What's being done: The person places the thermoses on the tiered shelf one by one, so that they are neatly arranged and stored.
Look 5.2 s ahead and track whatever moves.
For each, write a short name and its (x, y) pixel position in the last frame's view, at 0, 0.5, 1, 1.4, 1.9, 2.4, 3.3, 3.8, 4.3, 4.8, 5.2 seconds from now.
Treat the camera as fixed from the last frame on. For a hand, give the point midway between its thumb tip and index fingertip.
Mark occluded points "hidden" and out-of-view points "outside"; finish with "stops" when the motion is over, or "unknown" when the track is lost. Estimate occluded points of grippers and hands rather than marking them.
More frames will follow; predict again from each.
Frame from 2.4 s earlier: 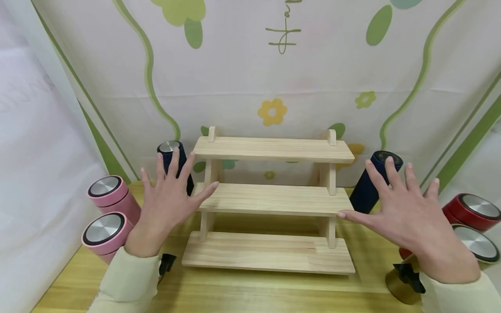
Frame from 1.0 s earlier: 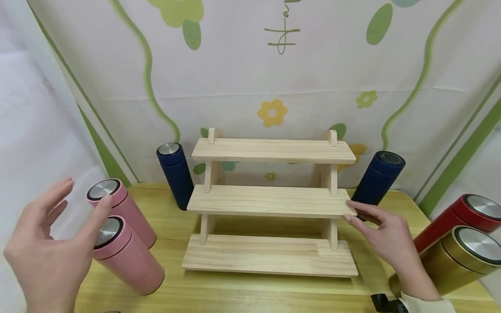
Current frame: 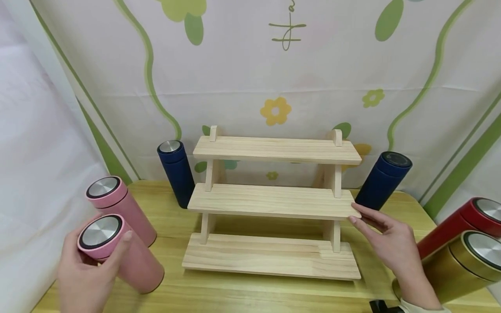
pink thermos: (124, 254) (124, 254) (123, 254) (123, 253) (122, 254) (122, 254) (126, 253) (135, 247) (150, 239) (148, 236) (155, 229)
left hand: (110, 230) (121, 235) (137, 253) (137, 251) (140, 254) (128, 260) (130, 267) (140, 259) (155, 247) (155, 246) (161, 242)

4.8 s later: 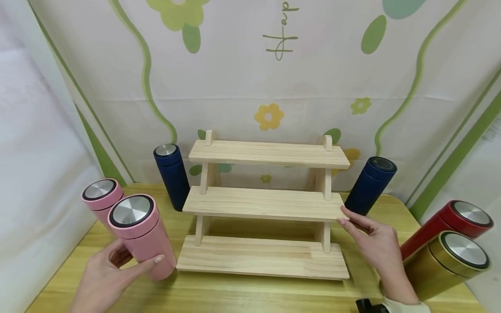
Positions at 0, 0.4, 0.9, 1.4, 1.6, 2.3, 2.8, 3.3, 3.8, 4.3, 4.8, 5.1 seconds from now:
pink thermos: (144, 237) (151, 230) (164, 220) (169, 214) (173, 209) (195, 186) (213, 170) (219, 149) (242, 133) (260, 132) (283, 127) (298, 118)
left hand: (150, 247) (157, 243) (171, 232) (178, 224) (182, 219) (204, 197) (222, 181) (229, 161) (251, 144) (268, 143) (290, 137) (306, 129)

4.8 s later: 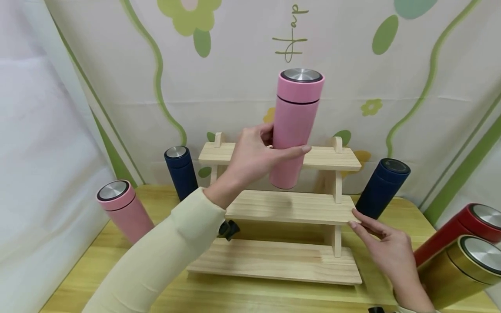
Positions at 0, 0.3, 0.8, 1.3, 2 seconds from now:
pink thermos: (294, 129) (309, 120) (323, 115) (329, 113) (330, 109)
left hand: (302, 139) (317, 131) (330, 125) (337, 122) (337, 115)

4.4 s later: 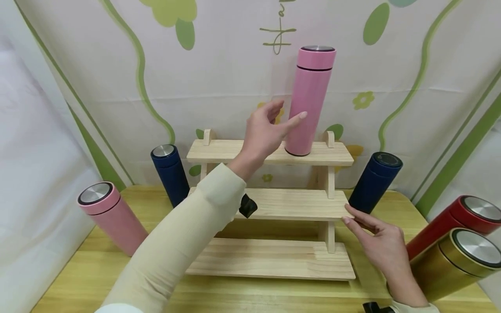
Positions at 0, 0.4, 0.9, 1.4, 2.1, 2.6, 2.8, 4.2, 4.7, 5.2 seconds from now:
left hand: (296, 105) (283, 116) (260, 132) (231, 147) (195, 182) (162, 191) (130, 191) (109, 213) (117, 221) (116, 223)

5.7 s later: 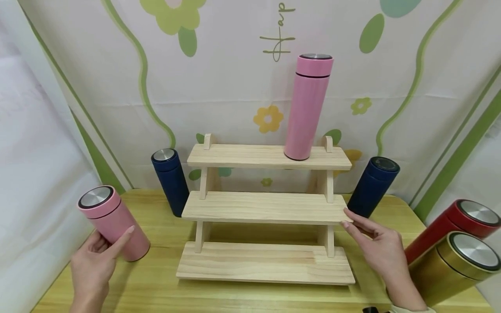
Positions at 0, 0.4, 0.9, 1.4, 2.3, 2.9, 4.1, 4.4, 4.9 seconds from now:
pink thermos: (115, 223) (116, 223) (115, 224) (116, 221) (124, 217) (142, 206) (188, 149) (198, 134) (214, 114)
left hand: (117, 227) (117, 227) (115, 227) (116, 225) (128, 220) (145, 209) (195, 155) (207, 140) (221, 121)

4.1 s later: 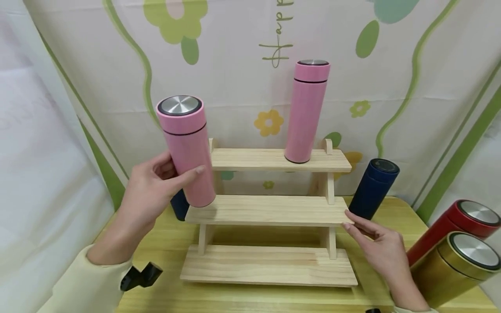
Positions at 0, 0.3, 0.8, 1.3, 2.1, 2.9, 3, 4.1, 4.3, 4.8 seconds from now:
pink thermos: (189, 151) (199, 138) (214, 119) (220, 114) (235, 114) stops
left hand: (197, 158) (209, 144) (222, 125) (228, 120) (242, 117) (244, 115) (244, 115) (244, 112) (237, 109) (200, 119)

